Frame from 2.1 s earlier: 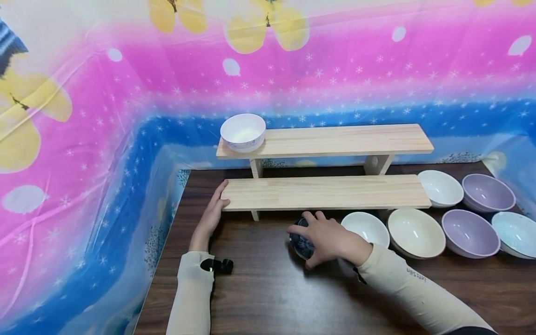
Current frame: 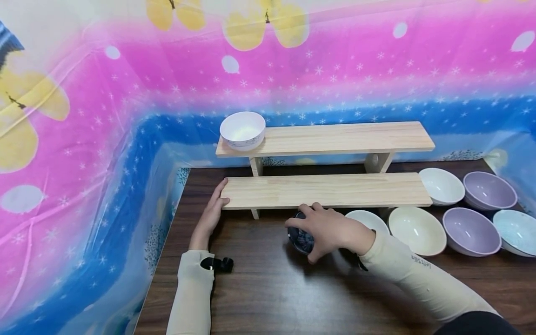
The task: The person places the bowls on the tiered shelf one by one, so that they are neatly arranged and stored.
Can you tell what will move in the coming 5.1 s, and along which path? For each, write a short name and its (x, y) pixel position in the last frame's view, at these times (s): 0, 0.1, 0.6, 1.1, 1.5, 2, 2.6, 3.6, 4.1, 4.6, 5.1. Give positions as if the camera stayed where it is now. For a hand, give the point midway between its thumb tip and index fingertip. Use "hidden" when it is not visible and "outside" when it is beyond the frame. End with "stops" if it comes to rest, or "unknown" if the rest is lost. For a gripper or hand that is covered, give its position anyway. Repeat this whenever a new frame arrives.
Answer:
dark blue patterned bowl: (309, 233) (309, 231) (311, 228) (310, 227) (308, 224) (306, 217) (310, 204) (312, 182) (311, 173) (307, 160) (305, 148)
right hand: (290, 237) (290, 236) (292, 233) (292, 233) (290, 229) (288, 224) (290, 211) (293, 187) (291, 179) (290, 166) (287, 153)

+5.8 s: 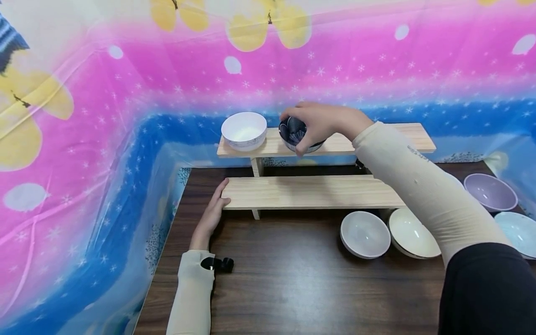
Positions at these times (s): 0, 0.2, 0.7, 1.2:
dark blue patterned bowl: (301, 133) (301, 131) (296, 128) (293, 125)
right hand: (283, 139) (281, 136) (277, 132) (272, 130)

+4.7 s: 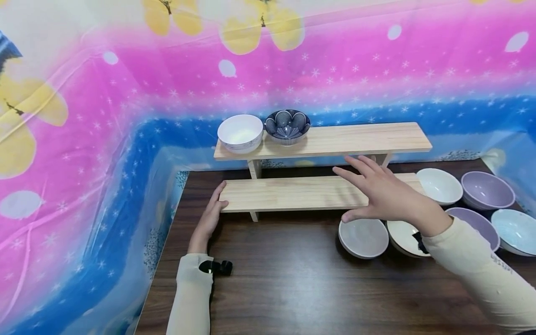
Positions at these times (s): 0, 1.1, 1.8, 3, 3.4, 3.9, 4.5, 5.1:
plain white bowl: (363, 235) (363, 235) (363, 235) (363, 235) (361, 239) (362, 243) stops
right hand: (330, 192) (330, 222) (330, 229) (329, 234) (328, 240) (329, 244) (335, 250) (337, 249)

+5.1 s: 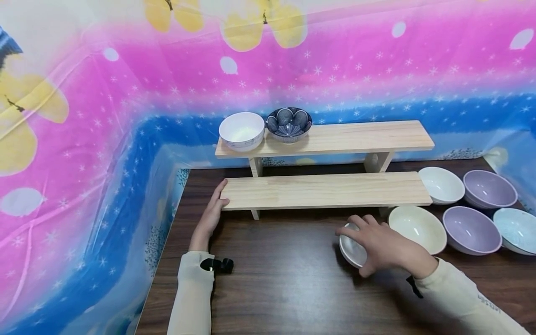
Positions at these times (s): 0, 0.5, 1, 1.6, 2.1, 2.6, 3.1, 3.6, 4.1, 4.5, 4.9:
plain white bowl: (364, 245) (361, 241) (361, 239) (363, 235) (365, 232) (366, 224) (365, 219) (364, 215) (366, 203) (367, 195) (365, 185)
right hand: (338, 248) (336, 245) (336, 242) (339, 238) (340, 236) (341, 229) (340, 223) (339, 220) (341, 208) (342, 199) (340, 188)

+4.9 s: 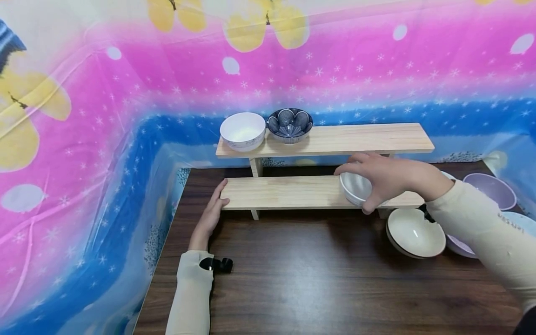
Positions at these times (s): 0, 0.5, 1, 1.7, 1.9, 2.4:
plain white bowl: (365, 186) (363, 170) (362, 157) (364, 143) (366, 138) hidden
right hand: (340, 189) (338, 175) (336, 162) (337, 147) (337, 142) unknown

